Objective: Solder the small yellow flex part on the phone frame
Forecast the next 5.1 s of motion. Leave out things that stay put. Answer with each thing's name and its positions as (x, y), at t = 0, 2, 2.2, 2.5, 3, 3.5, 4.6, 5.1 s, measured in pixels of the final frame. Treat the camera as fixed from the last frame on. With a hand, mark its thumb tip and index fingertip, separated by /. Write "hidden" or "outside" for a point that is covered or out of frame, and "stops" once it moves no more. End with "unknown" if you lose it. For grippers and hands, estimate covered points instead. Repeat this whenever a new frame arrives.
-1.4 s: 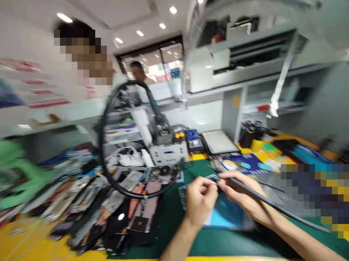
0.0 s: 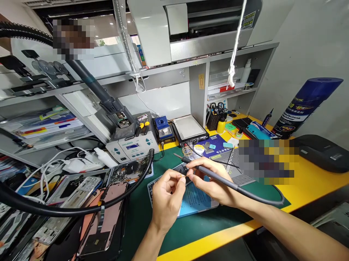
grey soldering iron: (210, 173) hidden (203, 170) (207, 171) (206, 167) (210, 161) (208, 159) (208, 159)
small yellow flex part: (185, 177) hidden (184, 175) (183, 175) (185, 175) (175, 171) (170, 172) (170, 172)

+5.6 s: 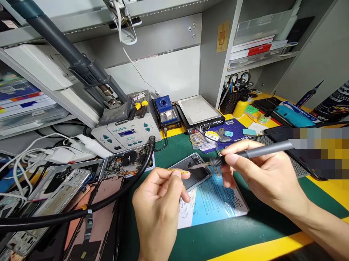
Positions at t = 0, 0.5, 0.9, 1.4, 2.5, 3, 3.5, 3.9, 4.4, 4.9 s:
grey soldering iron: (246, 154) (241, 157) (241, 159) (241, 161) (244, 162) (242, 187) (233, 194) (232, 201) (241, 200) (251, 161)
small yellow flex part: (179, 171) (185, 174) (186, 176) (182, 174) (201, 173) (198, 173) (200, 180) (204, 185) (204, 182) (205, 179)
left hand: (178, 169)/(181, 184) (180, 170)/(187, 181) (178, 171)/(188, 181) (175, 171)/(186, 182) (197, 175)/(201, 175) (196, 176)/(193, 176) (192, 171)/(197, 187) (196, 176)/(199, 193) (203, 178)/(205, 185) (201, 178)/(204, 192)
right hand: (225, 155)/(224, 156) (223, 160)/(222, 159) (223, 163)/(221, 161) (224, 164)/(222, 163) (211, 167)/(208, 157) (226, 183)/(214, 179) (229, 208)/(209, 207) (222, 214)/(206, 203) (228, 205)/(217, 207) (217, 167)/(217, 152)

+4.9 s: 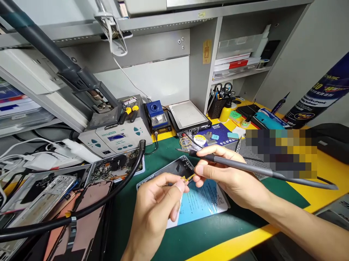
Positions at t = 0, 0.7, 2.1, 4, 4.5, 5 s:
grey soldering iron: (225, 162) (221, 151) (214, 150) hidden (148, 108) hidden
small yellow flex part: (188, 179) (179, 174) (186, 180) hidden hidden hidden
left hand: (183, 178)/(188, 191) (175, 176)/(176, 185) (182, 179)/(184, 191) unknown
right hand: (197, 167)/(198, 154) (212, 148)/(207, 155) (199, 148)/(211, 165) unknown

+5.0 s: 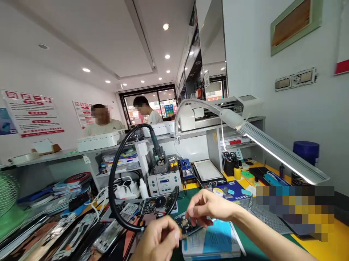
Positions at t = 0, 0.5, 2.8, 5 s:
small yellow flex part: hidden (209, 166) (207, 158) (198, 154)
right hand: (186, 211)/(188, 215) (211, 167)/(211, 169) (209, 159)/(207, 163) (197, 150)/(197, 162)

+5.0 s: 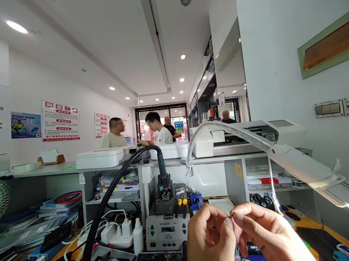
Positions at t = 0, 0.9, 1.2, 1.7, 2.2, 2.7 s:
small yellow flex part: (231, 214) (229, 213) (228, 212) (229, 210) (226, 208) (226, 207)
left hand: (230, 215)/(227, 229) (227, 211)/(227, 228) (231, 209)/(228, 225) (230, 208)/(228, 220) (226, 211)/(221, 213) (230, 216)/(228, 214)
right hand: (233, 211)/(231, 231) (234, 212)/(233, 228) (233, 209)/(229, 222) (232, 209)/(233, 223) (232, 209)/(230, 220) (232, 210)/(227, 219)

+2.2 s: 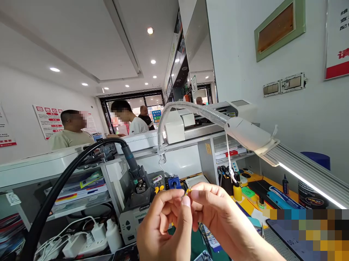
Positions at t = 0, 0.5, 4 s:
small yellow flex part: (188, 191) (188, 190) (198, 188)
left hand: (187, 195)/(184, 197) (191, 198)/(189, 197) (197, 184)/(192, 189)
right hand: (192, 191)/(191, 202) (192, 192)/(188, 202) (205, 183)/(203, 199)

